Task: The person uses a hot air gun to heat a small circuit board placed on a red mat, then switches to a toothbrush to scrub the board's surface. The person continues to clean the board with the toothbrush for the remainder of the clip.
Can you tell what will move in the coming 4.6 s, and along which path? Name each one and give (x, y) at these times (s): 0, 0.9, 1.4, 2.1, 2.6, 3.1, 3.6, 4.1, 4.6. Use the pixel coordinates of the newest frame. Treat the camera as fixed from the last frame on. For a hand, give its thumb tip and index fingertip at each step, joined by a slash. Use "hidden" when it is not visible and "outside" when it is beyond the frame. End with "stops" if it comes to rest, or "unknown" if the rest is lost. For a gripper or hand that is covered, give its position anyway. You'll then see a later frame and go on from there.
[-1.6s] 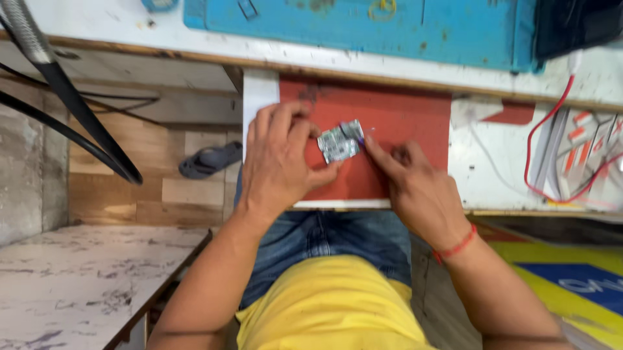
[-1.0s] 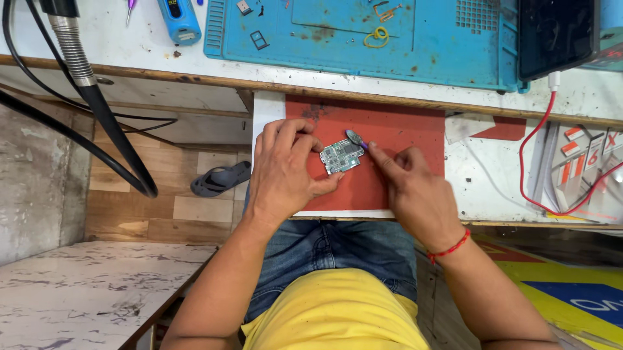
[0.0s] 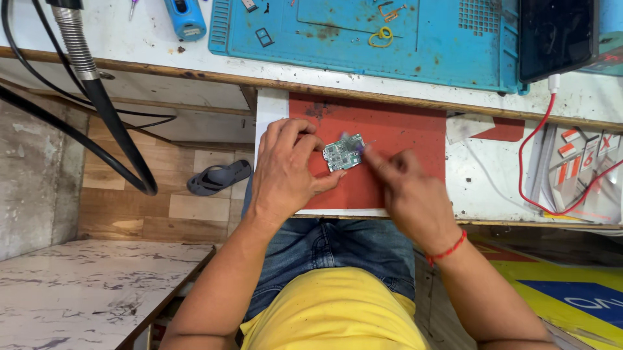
purple toothbrush: (359, 148) (350, 156) (358, 151) (360, 149) (359, 143) (350, 150) (339, 148) (349, 155) (374, 150)
small green circuit board: (344, 153) (339, 156) (339, 156) (345, 148) (344, 153) (343, 153) (344, 151) (350, 163) (349, 163)
left hand: (338, 176)/(319, 152) (263, 213)/(254, 201) (271, 240)/(247, 247) (339, 173)/(320, 142) (338, 175)/(318, 147) (338, 176)/(318, 143) (337, 177)/(319, 141) (337, 181)/(325, 141) (340, 181)/(327, 148)

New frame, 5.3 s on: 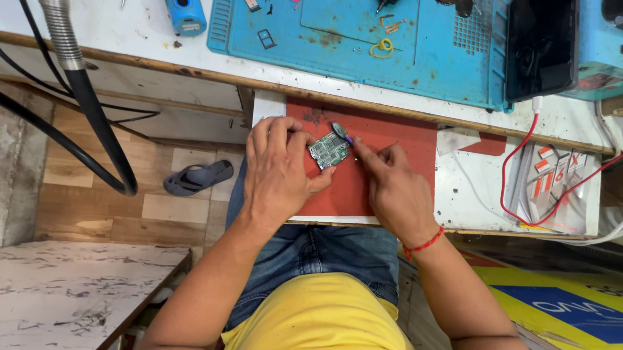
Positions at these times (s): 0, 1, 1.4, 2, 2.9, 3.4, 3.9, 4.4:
purple toothbrush: (349, 139) (348, 157) (348, 160) (354, 146) (344, 148) (355, 147) (362, 151) (363, 148)
small green circuit board: (329, 150) (331, 152) (333, 158) (331, 153) (332, 154) (331, 158) stops
left hand: (328, 172)/(310, 144) (325, 176)/(313, 146) (322, 178)/(309, 152) (323, 176)/(306, 150) (325, 175)/(310, 151) (324, 178)/(309, 153) (329, 179)/(319, 154) (327, 179)/(316, 152)
right hand: (371, 179)/(348, 149) (380, 191)/(355, 158) (375, 194)/(352, 161) (375, 183)/(356, 153) (373, 186)/(351, 156) (378, 188)/(354, 159) (387, 194)/(362, 161) (385, 191)/(362, 155)

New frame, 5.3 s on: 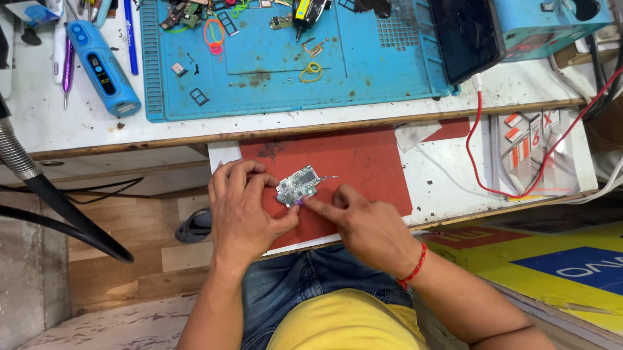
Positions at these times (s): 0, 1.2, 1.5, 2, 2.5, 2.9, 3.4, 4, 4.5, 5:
purple toothbrush: (298, 201) (300, 199) (306, 197) (315, 182) (315, 180) (302, 189) (306, 182) (307, 181) (305, 180) (302, 189)
right hand: (346, 212)/(313, 188) (344, 205)/(312, 184) (355, 207)/(319, 185) (345, 204)/(318, 177) (352, 199)/(321, 177) (346, 198)/(312, 183) (344, 199)/(314, 184) (345, 196)/(311, 182) (344, 203)/(313, 184) (343, 205)/(312, 184)

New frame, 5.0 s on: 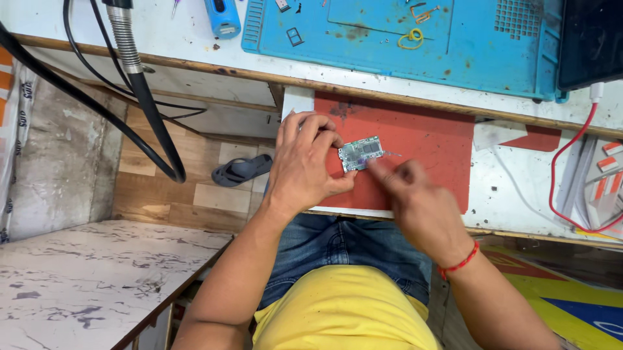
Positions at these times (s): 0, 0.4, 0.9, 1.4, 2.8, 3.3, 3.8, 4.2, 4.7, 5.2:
purple toothbrush: (364, 161) (379, 148) (378, 144) (381, 152) (362, 168) (374, 160) (378, 148) (367, 170) (369, 158) (363, 159)

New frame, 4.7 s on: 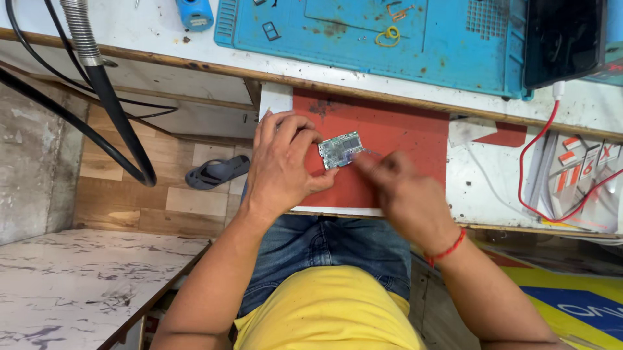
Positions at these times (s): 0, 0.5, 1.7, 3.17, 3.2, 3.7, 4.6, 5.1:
purple toothbrush: (350, 156) (345, 157) (340, 167) (360, 148) (354, 155) (353, 153) (360, 164) (345, 163)

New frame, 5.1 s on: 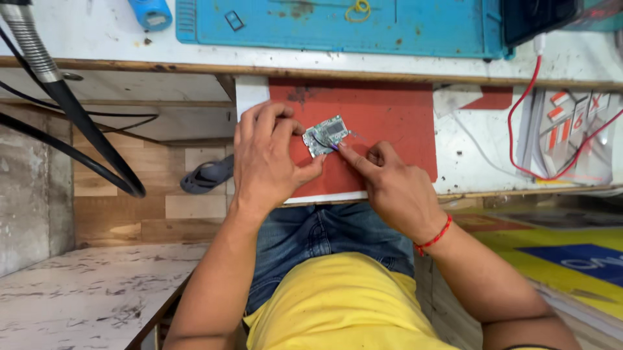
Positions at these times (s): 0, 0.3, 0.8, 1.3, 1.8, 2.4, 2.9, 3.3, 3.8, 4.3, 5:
purple toothbrush: (334, 147) (341, 139) (337, 141) (343, 139) (340, 133) (344, 123) (350, 121) (335, 137) (333, 138) (330, 151) (332, 152)
right hand: (373, 167)/(350, 139) (373, 168)/(346, 139) (372, 169)/(346, 140) (373, 169)/(348, 139) (372, 165)/(347, 136) (370, 161)/(345, 135) (371, 159)/(348, 133) (370, 160)/(346, 134) (369, 154)/(346, 128) (372, 165)/(344, 138) (377, 166)/(348, 139)

